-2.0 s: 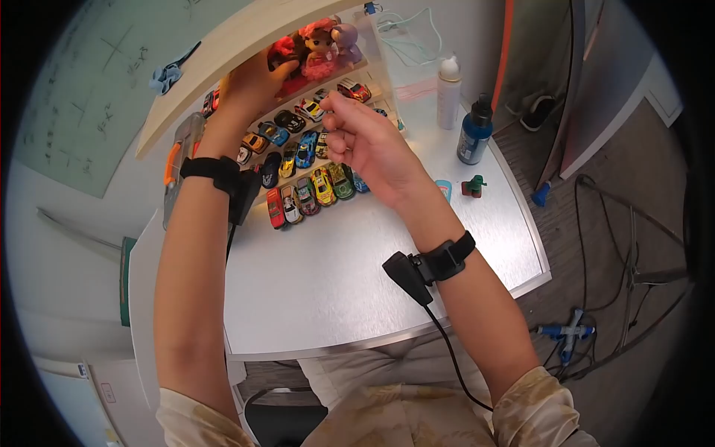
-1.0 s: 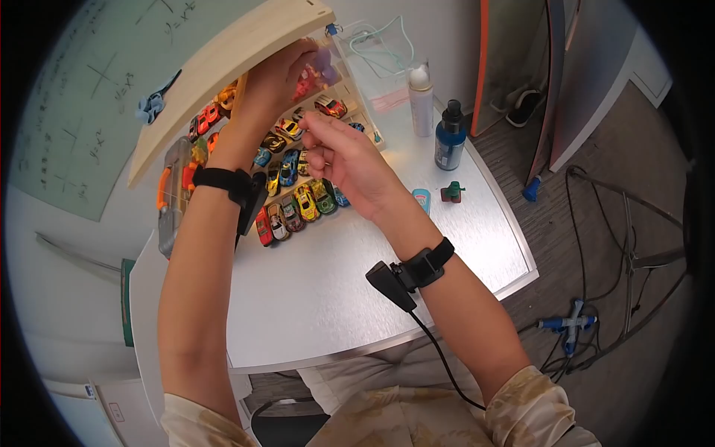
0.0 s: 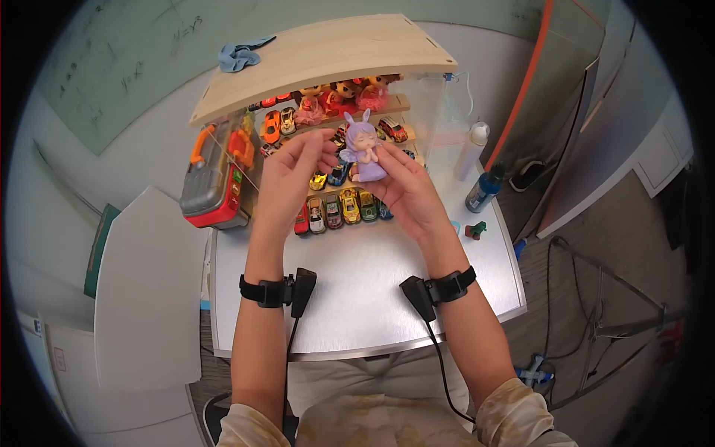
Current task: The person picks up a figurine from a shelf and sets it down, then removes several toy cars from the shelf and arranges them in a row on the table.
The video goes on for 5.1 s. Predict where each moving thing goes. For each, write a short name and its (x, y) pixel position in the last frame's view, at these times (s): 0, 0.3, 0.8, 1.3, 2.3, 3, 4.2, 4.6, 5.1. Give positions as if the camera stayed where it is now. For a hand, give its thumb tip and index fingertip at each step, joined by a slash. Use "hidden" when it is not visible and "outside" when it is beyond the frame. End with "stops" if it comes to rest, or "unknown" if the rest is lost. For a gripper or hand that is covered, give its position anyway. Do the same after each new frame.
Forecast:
purple bunny-eared figurine: (362, 149) (363, 161) (363, 166) (360, 156) (355, 158) (402, 94) (400, 86) stops
left hand: (316, 135)/(333, 134) (339, 164)/(346, 158) (337, 163)/(342, 159) (358, 192)/(354, 168) (362, 168)/(352, 139) (411, 95)/(401, 69) (393, 90)/(388, 58) (382, 84)/(381, 68) (376, 84)/(367, 64)
right hand: (382, 149)/(365, 141) (379, 151)/(364, 148) (380, 150)/(358, 153) (372, 155)/(360, 140) (352, 182)/(356, 148) (371, 162)/(379, 143) (370, 159)/(379, 140) (382, 107)/(396, 79) (386, 97)/(389, 69)

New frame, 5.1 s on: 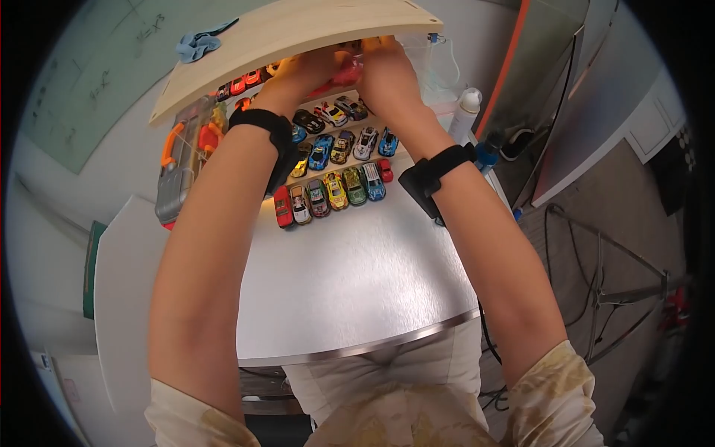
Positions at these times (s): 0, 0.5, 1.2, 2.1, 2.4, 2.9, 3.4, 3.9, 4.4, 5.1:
light blue toy van: (450, 209) (450, 209) (450, 209) (450, 209) (450, 209) (450, 209) (450, 209) (450, 209) (450, 209) (417, 206)
left hand: (352, 57)/(341, 36) (337, 65)/(318, 42) (326, 60)/(316, 45) (294, 68)/(281, 61) (286, 68)/(279, 58) (307, 75)/(290, 65) (309, 79)/(289, 62) (251, 134)/(248, 128) (231, 161)/(233, 155) (243, 165)/(241, 156)
right hand: (364, 70)/(366, 39) (362, 81)/(369, 47) (358, 132)/(354, 112) (369, 126)/(364, 110) (369, 126)/(364, 109) (370, 125)/(365, 110) (371, 125)/(366, 109) (366, 128)/(364, 109) (423, 141)/(420, 121) (417, 219)/(419, 197)

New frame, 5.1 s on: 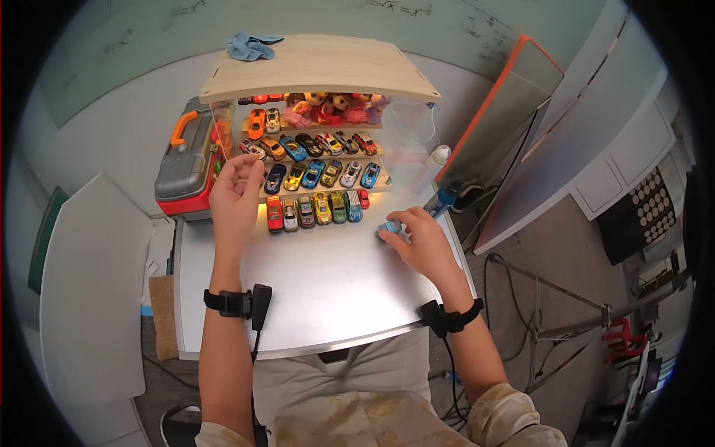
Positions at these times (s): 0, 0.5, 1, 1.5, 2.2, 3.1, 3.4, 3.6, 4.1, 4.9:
small green cactus ornament: (432, 235) (432, 235) (432, 235) (431, 230) (396, 189) (412, 176) (425, 144) (421, 143) (414, 140) (408, 142)
left hand: (260, 165)/(257, 158) (261, 167)/(258, 160) (262, 166)/(259, 159) (263, 167)/(261, 160) (314, 190)/(315, 175) (336, 201)/(335, 191) (334, 199)/(330, 186) (337, 202)/(333, 187) stops
right hand: (390, 238)/(393, 221) (392, 228)/(399, 206) (450, 215)/(454, 204) (429, 237)/(432, 225) (398, 190)/(391, 178) (405, 182)/(408, 172) (424, 149)/(429, 144) (421, 149)/(426, 144) (413, 147)/(415, 142) (406, 150)/(416, 144)

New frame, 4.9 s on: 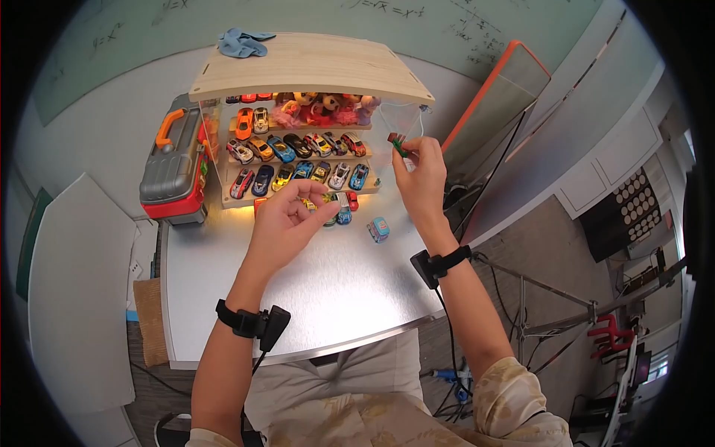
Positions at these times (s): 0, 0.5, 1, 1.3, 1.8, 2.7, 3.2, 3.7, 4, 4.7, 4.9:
small green cactus ornament: (399, 144) (399, 145) (398, 146) (398, 145) (405, 154) (410, 147) (407, 141) (406, 136) (408, 130) stops
right hand: (397, 152)/(408, 147) (393, 163)/(409, 145) (392, 154)/(412, 144) (407, 148)/(399, 153) (406, 159)/(403, 159) (407, 152)/(416, 147) (404, 147)/(414, 139) (407, 141)/(416, 138) (407, 132)/(428, 122) (418, 128)/(424, 119) (420, 131)/(425, 120)

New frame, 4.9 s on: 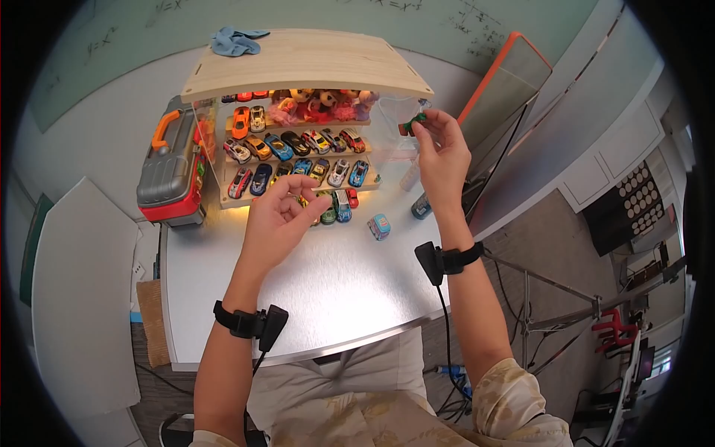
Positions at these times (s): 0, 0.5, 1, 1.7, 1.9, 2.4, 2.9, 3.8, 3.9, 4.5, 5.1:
light blue toy van: (379, 227) (379, 227) (379, 227) (379, 227) (379, 227) (379, 227) (379, 227) (379, 227) (379, 227) (379, 227) (370, 197)
small green cactus ornament: (412, 124) (410, 128) (410, 128) (406, 133) stops
blue spray bottle: (422, 206) (422, 206) (422, 206) (422, 206) (422, 206) (422, 206) (422, 206) (422, 206) (430, 200) (426, 188) (426, 188)
left hand: (323, 204)/(317, 186) (323, 203)/(317, 186) (323, 203)/(317, 186) (324, 204)/(317, 186) (325, 205)/(317, 186) (323, 203)/(317, 186) (322, 202)/(317, 186) (271, 171)/(273, 171) (269, 170)/(271, 170) (243, 161)/(246, 163) (247, 162)/(250, 165)
right hand: (420, 125)/(424, 114) (413, 130)/(422, 119) (410, 132)/(420, 122) (403, 137)/(412, 131) (400, 135)/(411, 130) (393, 155)/(416, 132) (398, 144)/(417, 132) (434, 212)/(452, 192) (425, 206)/(445, 185) (410, 219)/(425, 192) (370, 211)/(369, 187)

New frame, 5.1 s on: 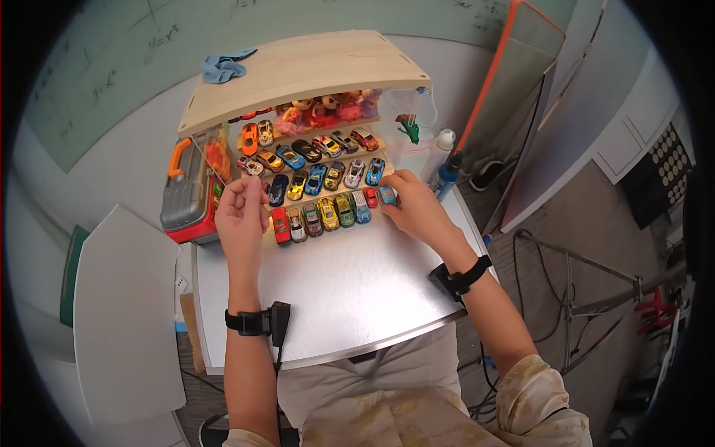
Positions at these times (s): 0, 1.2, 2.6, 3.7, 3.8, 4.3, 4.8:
red toy car: (280, 226) (280, 226) (261, 231) hidden hidden (269, 237) (269, 237)
white toy car: (296, 223) (296, 223) (296, 223) (297, 236) (295, 236) (282, 227) (281, 226)
left hand: (252, 180)/(257, 181) (272, 198)/(266, 191) (271, 251)/(267, 230) (308, 252)/(299, 227) (306, 250)/(296, 225) (296, 239)/(281, 219) (292, 241)/(281, 218)
right hand: (387, 209)/(384, 185) (383, 168)/(372, 172) stops

